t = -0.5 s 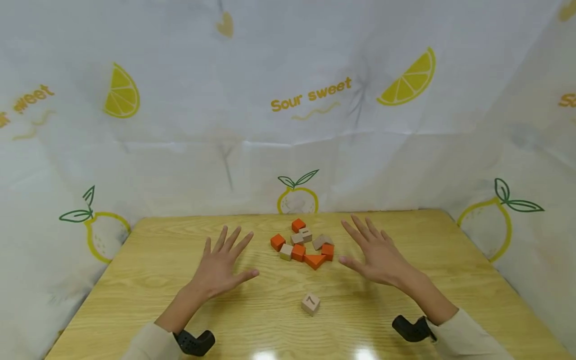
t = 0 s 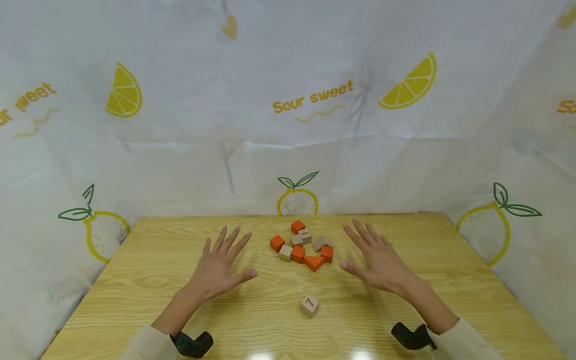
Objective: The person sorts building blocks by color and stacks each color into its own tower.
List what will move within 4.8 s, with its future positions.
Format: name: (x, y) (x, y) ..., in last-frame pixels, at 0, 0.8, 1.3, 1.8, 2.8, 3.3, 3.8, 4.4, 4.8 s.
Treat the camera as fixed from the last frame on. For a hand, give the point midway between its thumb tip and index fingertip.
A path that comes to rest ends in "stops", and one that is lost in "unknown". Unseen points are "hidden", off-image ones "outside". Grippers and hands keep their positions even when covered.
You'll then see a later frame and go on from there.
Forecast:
wooden cube with number 7: (310, 306) (310, 306) (310, 306) (310, 306) (294, 295) (286, 288) (276, 280) (264, 276) (261, 275)
left hand: (259, 254) (283, 277) (295, 292) (301, 298) (295, 301) (289, 292) (279, 284) (267, 279) (264, 278)
right hand: (351, 246) (342, 269) (329, 284) (321, 293) (302, 296) (295, 288) (285, 282) (273, 277) (270, 277)

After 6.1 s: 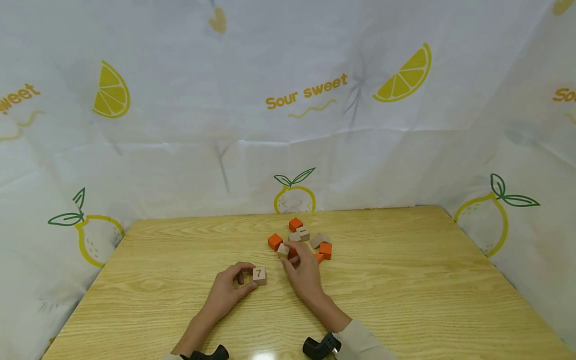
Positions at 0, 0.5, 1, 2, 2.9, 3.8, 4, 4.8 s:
plain wooden cube: (283, 251) (284, 251) (282, 254) (283, 265) (274, 275) stops
right hand: (289, 252) (288, 252) (286, 255) (287, 266) (280, 275) stops

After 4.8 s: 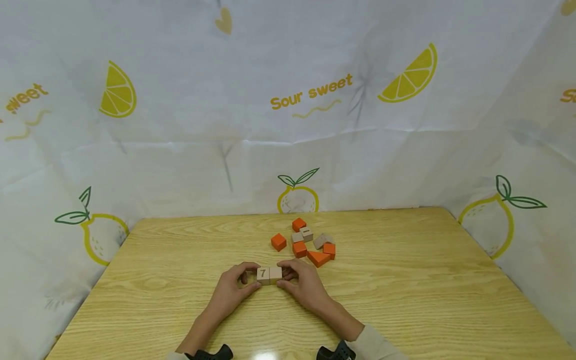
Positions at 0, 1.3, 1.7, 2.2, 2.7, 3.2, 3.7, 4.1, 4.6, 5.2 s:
right hand: (283, 276) (283, 274) (287, 265) (302, 247) (312, 232) (314, 229) (314, 231) (314, 232) (316, 233) (319, 228)

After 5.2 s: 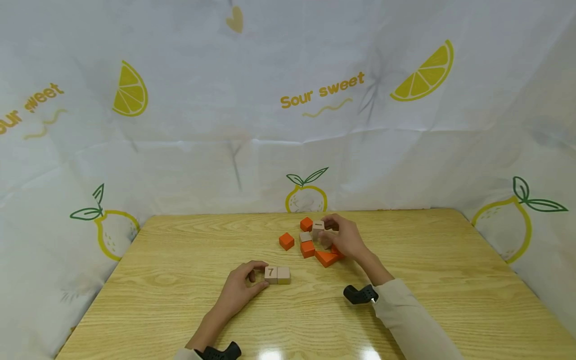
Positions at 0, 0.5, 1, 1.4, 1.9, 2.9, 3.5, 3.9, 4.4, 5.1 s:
wooden cube with a dash mark: (319, 229) (312, 229) (298, 239) (288, 246) (278, 258) (270, 267) stops
right hand: (328, 228) (321, 230) (306, 240) (296, 248) (286, 260) (279, 269) (279, 269) (279, 269) (283, 262) (305, 239)

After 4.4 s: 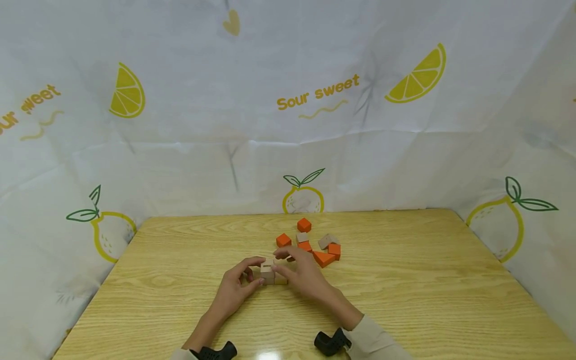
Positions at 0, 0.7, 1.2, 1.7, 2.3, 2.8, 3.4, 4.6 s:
right hand: (279, 262) (302, 239) (305, 236) (304, 237) (300, 241) (305, 241) (303, 243) (299, 247)

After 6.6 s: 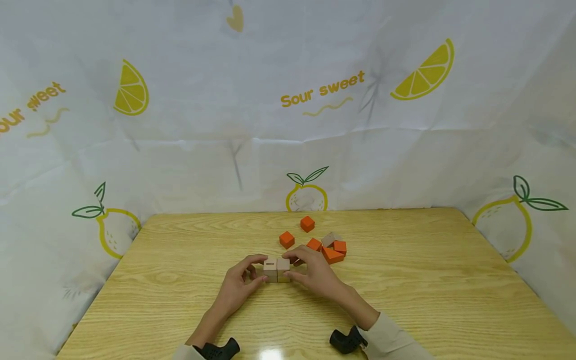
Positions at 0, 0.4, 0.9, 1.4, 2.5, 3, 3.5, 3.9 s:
right hand: (290, 268) (290, 268) (290, 268) (290, 267) (327, 243) (338, 242) (349, 236) (353, 235)

